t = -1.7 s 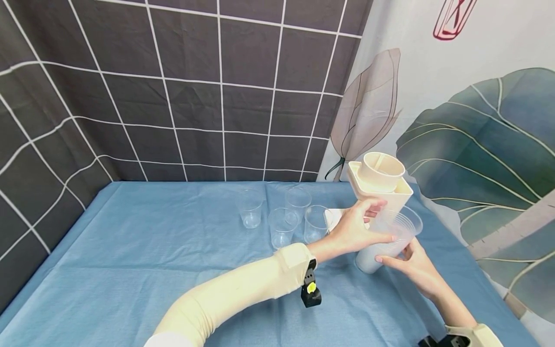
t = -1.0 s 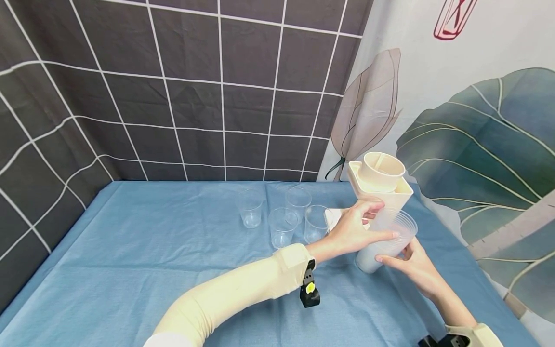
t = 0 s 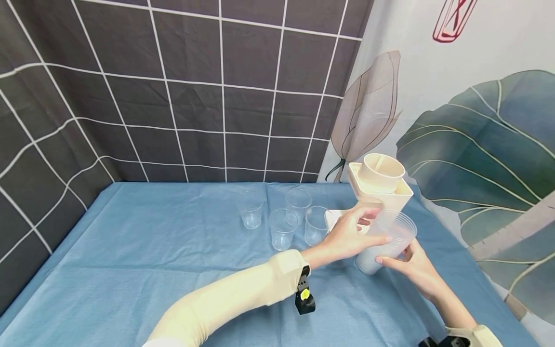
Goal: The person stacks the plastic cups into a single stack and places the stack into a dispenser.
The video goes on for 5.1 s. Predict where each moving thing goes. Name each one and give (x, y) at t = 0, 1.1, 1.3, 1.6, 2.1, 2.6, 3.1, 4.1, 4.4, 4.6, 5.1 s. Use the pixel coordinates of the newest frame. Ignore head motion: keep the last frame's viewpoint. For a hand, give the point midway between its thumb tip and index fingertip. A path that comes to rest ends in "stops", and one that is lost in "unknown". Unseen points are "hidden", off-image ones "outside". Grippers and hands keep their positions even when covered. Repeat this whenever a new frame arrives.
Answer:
left hand: (389, 223) (350, 245) (339, 246) (321, 247) (296, 250) (273, 251) (251, 233) (244, 209) (249, 207) stops

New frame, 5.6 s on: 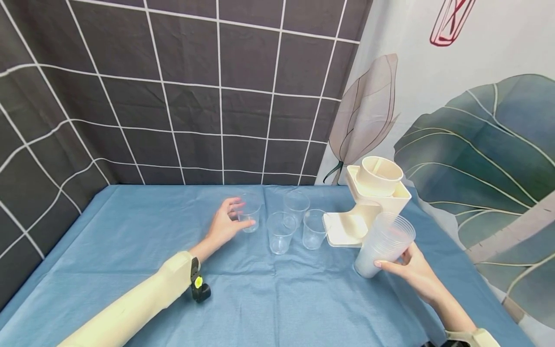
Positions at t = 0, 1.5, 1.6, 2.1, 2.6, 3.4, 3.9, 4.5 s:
clear plastic cup: (247, 214) (247, 220) (247, 219) (254, 215) (261, 213) (279, 211) (294, 212) (308, 214)
left hand: (250, 211) (250, 212) (251, 211) (258, 207) (264, 205) (283, 205) (298, 206) (311, 210)

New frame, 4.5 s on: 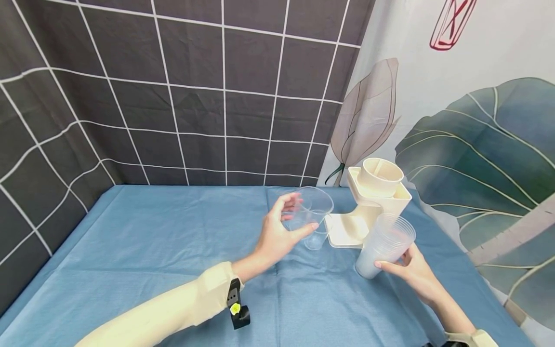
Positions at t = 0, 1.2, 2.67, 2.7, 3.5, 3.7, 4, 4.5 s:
clear plastic cup: (310, 213) (344, 213) (387, 204) (388, 204) (400, 207) (400, 208) (399, 209) (399, 218)
left hand: (313, 209) (349, 210) (385, 200) (386, 200) (398, 203) (398, 203) (398, 204) (397, 210)

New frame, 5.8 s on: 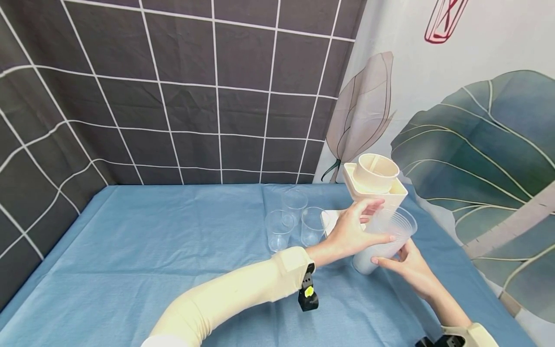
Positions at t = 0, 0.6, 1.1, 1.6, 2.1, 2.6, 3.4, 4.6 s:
left hand: (394, 219) (392, 222) (389, 225) (372, 239) (351, 248) (314, 240) (276, 221) (281, 228)

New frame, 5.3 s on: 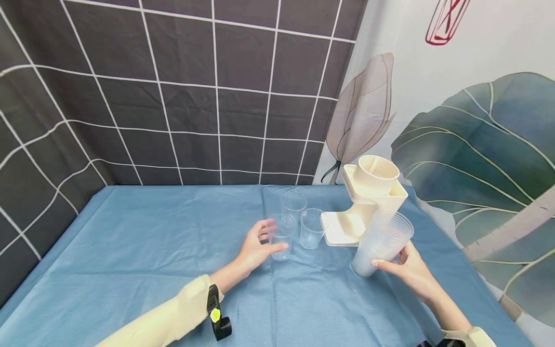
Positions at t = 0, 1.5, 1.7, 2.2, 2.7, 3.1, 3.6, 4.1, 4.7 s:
clear plastic cup: (282, 237) (313, 249) (319, 245) (331, 242) (340, 238) (348, 226) (358, 210) (370, 203) (386, 194)
left hand: (284, 233) (320, 240) (326, 238) (338, 233) (345, 229) (350, 218) (359, 204) (373, 195) (385, 189)

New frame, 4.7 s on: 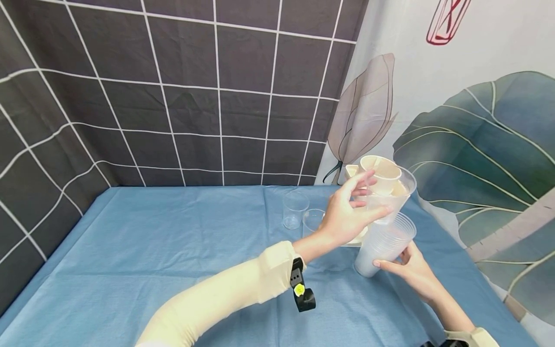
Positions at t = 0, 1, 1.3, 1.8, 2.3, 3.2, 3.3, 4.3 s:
clear plastic cup: (388, 194) (399, 206) (399, 214) (399, 219) (397, 225) hidden hidden hidden
left hand: (387, 189) (400, 201) (398, 205) (398, 208) (397, 216) (394, 223) (393, 223) (372, 242)

